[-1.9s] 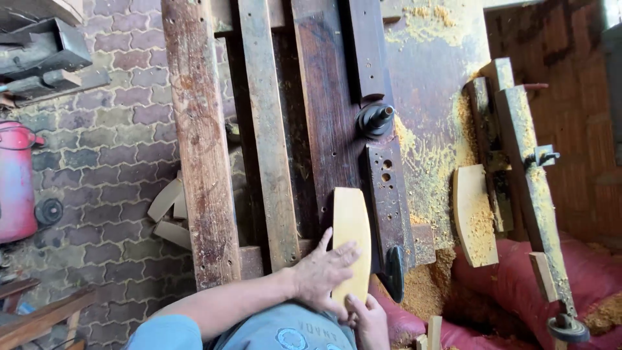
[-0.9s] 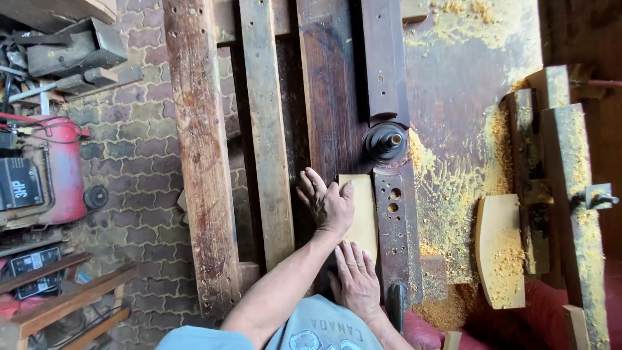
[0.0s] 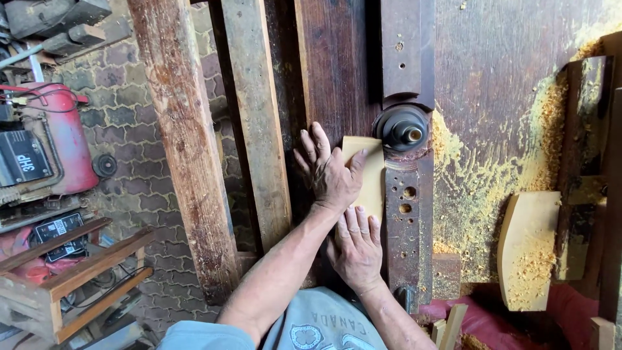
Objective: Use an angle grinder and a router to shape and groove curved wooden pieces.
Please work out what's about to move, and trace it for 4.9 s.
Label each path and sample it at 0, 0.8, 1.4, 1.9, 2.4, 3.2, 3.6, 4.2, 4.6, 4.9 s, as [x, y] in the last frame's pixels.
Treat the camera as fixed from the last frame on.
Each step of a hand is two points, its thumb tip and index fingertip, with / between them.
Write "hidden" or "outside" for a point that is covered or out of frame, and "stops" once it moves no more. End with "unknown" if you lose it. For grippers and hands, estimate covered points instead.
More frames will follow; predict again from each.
curved pale wooden piece: [363, 194] [362, 181] [362, 176] [361, 163] [362, 159] [361, 146] [361, 141] [362, 131] [363, 125] [363, 121]
left hand: [364, 154]/[339, 158] [363, 141]/[340, 147] [364, 134]/[340, 141] [364, 121]/[338, 120] [370, 118]/[359, 111] [372, 104]/[360, 95] [371, 98]/[361, 86] [369, 86]/[358, 75] [369, 80]/[357, 68] [368, 76]/[355, 64]
right hand: [332, 240]/[342, 213] [332, 227]/[340, 200] [331, 223]/[340, 195] [331, 213]/[339, 184] [330, 199]/[337, 171] [328, 187]/[336, 158] [329, 183]/[335, 153] [331, 176]/[336, 143] [332, 168]/[336, 139] [333, 164]/[336, 137]

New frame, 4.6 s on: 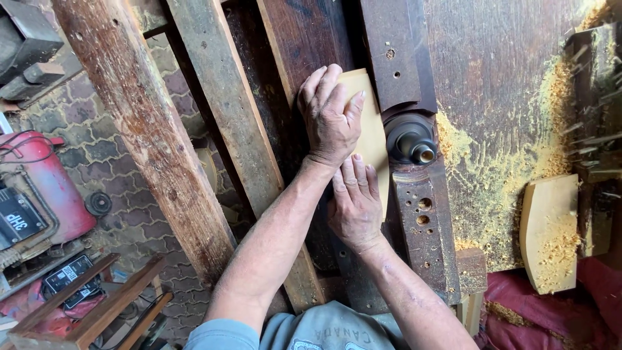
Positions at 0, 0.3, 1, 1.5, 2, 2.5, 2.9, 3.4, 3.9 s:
curved pale wooden piece: [364, 145] [364, 140] [361, 131] [358, 121] [356, 110] [354, 101] [352, 96] [350, 88] [350, 82]
left hand: [363, 96]/[348, 85] [361, 91]/[346, 81] [359, 79]/[344, 76] [353, 67]/[338, 67] [347, 53]/[333, 57] [342, 43]/[328, 47] [339, 37]/[326, 43] [334, 31]/[321, 37] [330, 24]/[318, 31]
right hand: [338, 193]/[338, 163] [339, 188]/[337, 161] [337, 177]/[335, 147] [337, 169]/[333, 136] [335, 158]/[329, 125] [332, 151]/[326, 118] [331, 146]/[324, 113] [329, 144]/[322, 108] [328, 137]/[321, 102]

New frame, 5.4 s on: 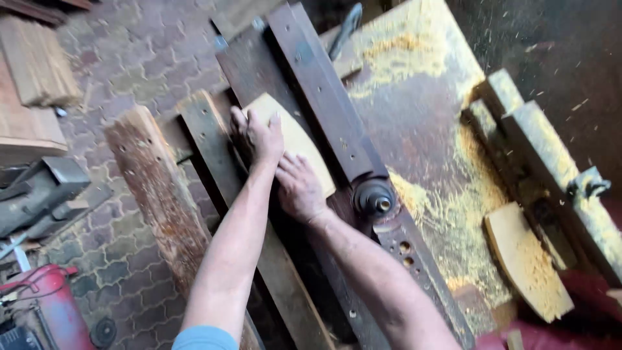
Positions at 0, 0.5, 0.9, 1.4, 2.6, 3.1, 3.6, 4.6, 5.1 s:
curved pale wooden piece: [290, 146] [290, 236] [332, 338] outside outside [215, 327] stops
curved pale wooden piece: [526, 262] [526, 262] [526, 262] [526, 262] [526, 262] [526, 262] [527, 248] [506, 306] [382, 307]
left hand: [280, 114]/[257, 110] [270, 224]/[290, 229] [315, 349]/outside outside outside outside outside outside [288, 343]/outside
right hand: [282, 188]/[272, 167] outside/[345, 331] outside outside outside outside [535, 308]/[566, 279] outside/[521, 340] outside

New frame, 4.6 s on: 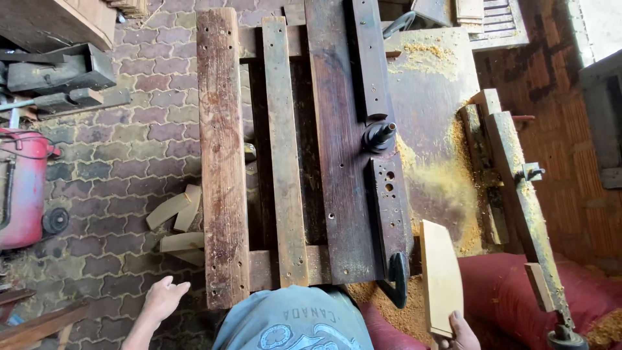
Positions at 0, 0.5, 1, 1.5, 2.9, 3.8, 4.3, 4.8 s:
curved pale wooden piece: [441, 277] [352, 227] [362, 212] [360, 194] [359, 194] [359, 179] stops
left hand: [186, 281]/[168, 274] [275, 214]/[267, 223] [362, 186]/[342, 182] [360, 164]/[340, 168] [364, 159]/[340, 166] [364, 143]/[339, 154] stops
right hand: [453, 312]/[445, 306] [367, 266]/[361, 266] [338, 253]/[346, 228] [336, 228]/[347, 202] [336, 223]/[352, 196] [336, 205]/[349, 182] [335, 204]/[349, 180] [334, 200]/[348, 176]

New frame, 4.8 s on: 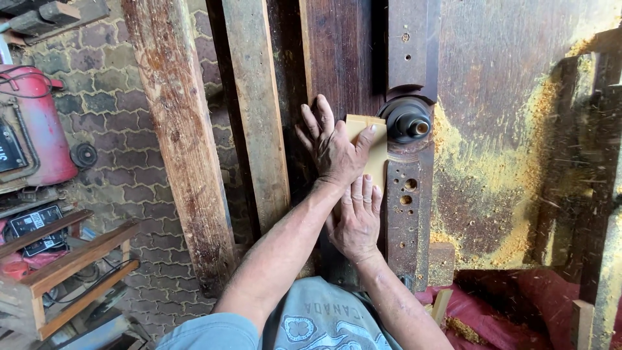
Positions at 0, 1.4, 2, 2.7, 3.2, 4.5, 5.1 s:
curved pale wooden piece: [366, 174] [365, 162] [364, 152] [363, 142] [363, 141] [364, 130] [367, 114]
left hand: [373, 128]/[346, 135] [371, 113]/[342, 114] [373, 101]/[342, 101] [376, 85]/[341, 79] [375, 79]/[350, 74] [377, 78]/[366, 76] [377, 56]/[368, 55]
right hand: [329, 209]/[350, 179] [328, 196]/[349, 165] [325, 185]/[348, 154] [324, 170]/[347, 140] [323, 166]/[344, 140] [329, 170]/[340, 133] [328, 147]/[341, 115]

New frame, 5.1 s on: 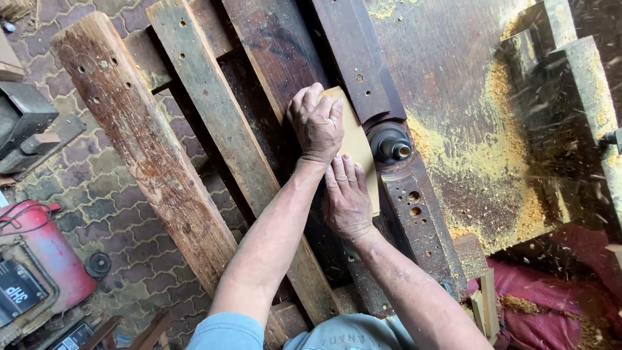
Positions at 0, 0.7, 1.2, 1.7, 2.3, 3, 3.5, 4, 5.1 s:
curved pale wooden piece: [352, 152] [349, 146] [347, 138] [343, 134] [349, 142] [345, 133] [344, 132] [346, 131] [339, 123]
left hand: [343, 102]/[334, 103] [335, 91]/[326, 94] [333, 86]/[324, 87] [329, 84]/[321, 89] [341, 90]/[327, 92] [337, 84]/[323, 89] [335, 82]/[320, 84] [339, 85]/[320, 88] [328, 72]/[314, 82]
right hand: [329, 191]/[330, 161] [327, 179]/[327, 151] [326, 172]/[324, 143] [325, 170]/[321, 141] [329, 176]/[324, 145] [330, 172]/[323, 138] [329, 169]/[322, 136] [330, 172]/[324, 138] [326, 161]/[317, 133]

